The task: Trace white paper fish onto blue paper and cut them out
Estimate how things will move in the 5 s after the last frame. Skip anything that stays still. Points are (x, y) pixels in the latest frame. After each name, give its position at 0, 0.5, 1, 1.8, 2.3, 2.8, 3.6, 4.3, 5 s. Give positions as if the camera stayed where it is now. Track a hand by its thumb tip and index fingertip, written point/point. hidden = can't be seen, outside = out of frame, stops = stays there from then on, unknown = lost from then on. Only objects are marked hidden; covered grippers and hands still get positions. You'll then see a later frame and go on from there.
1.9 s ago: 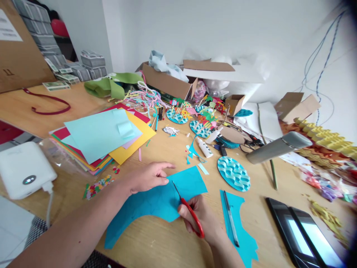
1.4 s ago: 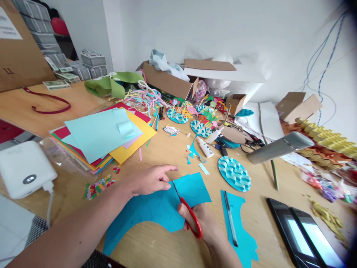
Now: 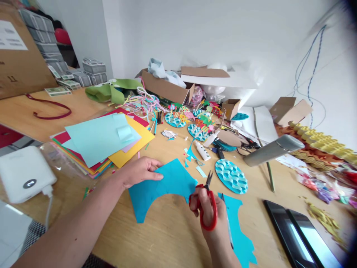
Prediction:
red-handled scissors: (205, 199) (194, 208) (191, 209) (190, 209) stops
blue paper with traced fish outlines: (159, 185) (159, 175) (161, 177) (162, 185) (161, 184) (161, 185) (160, 190) (160, 191) (158, 195)
left hand: (167, 179)/(170, 174) (167, 169)/(167, 168) (169, 171)/(169, 171) (169, 177)/(169, 178) (170, 177)/(169, 178) (170, 177)/(169, 179) (171, 181)/(171, 178) (170, 183)/(163, 183) (173, 185)/(162, 183)
right hand: (197, 188)/(192, 202) (182, 200)/(187, 219) (176, 207)/(189, 224) (176, 204)/(185, 221) (176, 203)/(182, 220) (177, 200)/(184, 219) (175, 204)/(190, 221) (172, 203)/(186, 220) (177, 200)/(178, 221)

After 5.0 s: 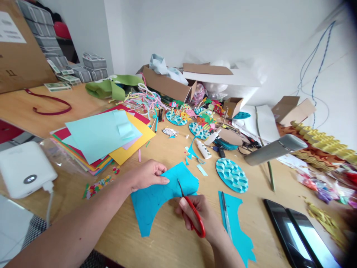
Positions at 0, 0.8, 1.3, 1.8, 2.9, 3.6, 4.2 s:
blue paper with traced fish outlines: (159, 193) (159, 193) (159, 195) (158, 196) (157, 200) stops
left hand: (174, 183)/(163, 181) (174, 183)/(165, 181) (174, 186)/(165, 185) (174, 185)/(164, 184) (176, 190)/(169, 190) stops

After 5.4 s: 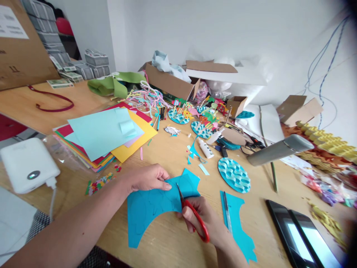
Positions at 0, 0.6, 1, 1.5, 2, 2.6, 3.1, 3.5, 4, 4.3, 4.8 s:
red-handled scissors: (190, 209) (189, 211) (189, 208) (188, 208) (188, 207) (187, 207) (186, 207) (200, 198) (215, 193) (198, 199) (197, 199)
blue paper with traced fish outlines: (154, 203) (151, 203) (153, 202) (154, 202) (154, 204) (152, 206) (148, 208) (163, 194) (183, 175) (174, 155) (183, 168)
left hand: (177, 190)/(164, 193) (174, 193)/(159, 191) (176, 189)/(162, 189) (177, 189)/(163, 190) (177, 191)/(163, 192) (177, 194)/(166, 198) (176, 199)/(162, 199) (177, 179)/(175, 181) (178, 167)/(176, 173) (171, 155)/(169, 159) (181, 166)/(178, 177)
right hand: (183, 208)/(189, 226) (181, 210)/(186, 227) (180, 205)/(185, 224) (177, 203)/(184, 221) (177, 204)/(186, 222) (177, 203)/(179, 221) (178, 201)/(184, 223) (185, 192)/(190, 211) (204, 182)/(200, 200) (188, 188)/(188, 204) (188, 186)/(184, 204)

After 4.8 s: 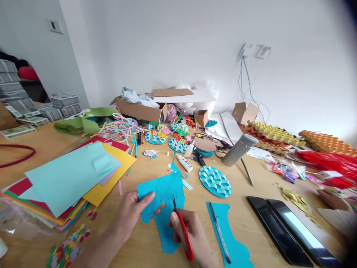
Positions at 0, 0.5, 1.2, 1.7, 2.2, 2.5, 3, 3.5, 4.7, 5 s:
blue paper with traced fish outlines: (161, 193) (162, 194) (162, 194) (163, 195) (163, 194) (163, 195) (162, 196) (163, 197) stops
left hand: (158, 192)/(158, 204) (159, 195)/(160, 207) (159, 194)/(159, 206) (160, 197)/(162, 205) (160, 197)/(162, 205) (161, 197)/(163, 205) (160, 198)/(162, 205) (161, 198)/(161, 209) (162, 201)/(162, 211) (163, 203)/(163, 214)
right hand: (168, 211)/(171, 233) (169, 212)/(169, 231) (168, 211)/(173, 233) (169, 208)/(171, 231) (169, 208)/(171, 232) (175, 205)/(170, 236) (172, 207)/(170, 233) (170, 208)/(171, 232) (170, 208)/(172, 233) (173, 207)/(171, 231)

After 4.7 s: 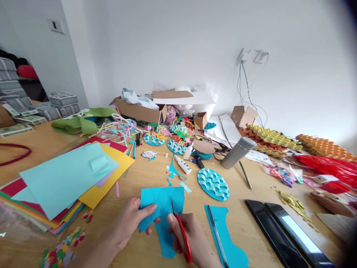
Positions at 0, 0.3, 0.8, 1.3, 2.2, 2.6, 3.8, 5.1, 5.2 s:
red-handled scissors: (180, 225) (181, 224) (180, 223) (180, 221) (181, 222) (181, 220) (181, 220) (176, 228) (173, 232)
blue paper with traced fish outlines: (161, 201) (163, 203) (163, 203) (162, 202) (164, 206) (163, 206) (162, 208) (151, 190) (152, 191)
left hand: (160, 204)/(160, 214) (161, 206)/(161, 218) (161, 206)/(161, 216) (161, 206)/(160, 216) (163, 209)/(161, 221) (163, 210)/(161, 221) (162, 212)/(162, 221) (147, 189)/(141, 201) unknown
right hand: (168, 211)/(169, 237) (171, 210)/(168, 235) (171, 209)/(169, 235) (169, 210)/(170, 235) (171, 207)/(169, 234) (171, 209)/(170, 234) (171, 207)/(170, 238) (168, 214)/(167, 243) (163, 220)/(165, 248)

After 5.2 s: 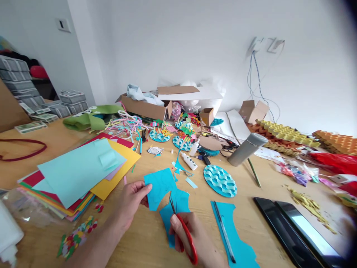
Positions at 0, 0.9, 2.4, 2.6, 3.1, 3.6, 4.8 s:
blue paper with traced fish outlines: (159, 185) (167, 196) (168, 200) (170, 204) (170, 203) (171, 206) (166, 197)
right hand: (170, 213)/(172, 239) (169, 213)/(175, 240) (168, 213)/(175, 239) (169, 211)/(175, 238) (167, 209)/(172, 236) (169, 210)/(174, 239) (167, 216)/(178, 244)

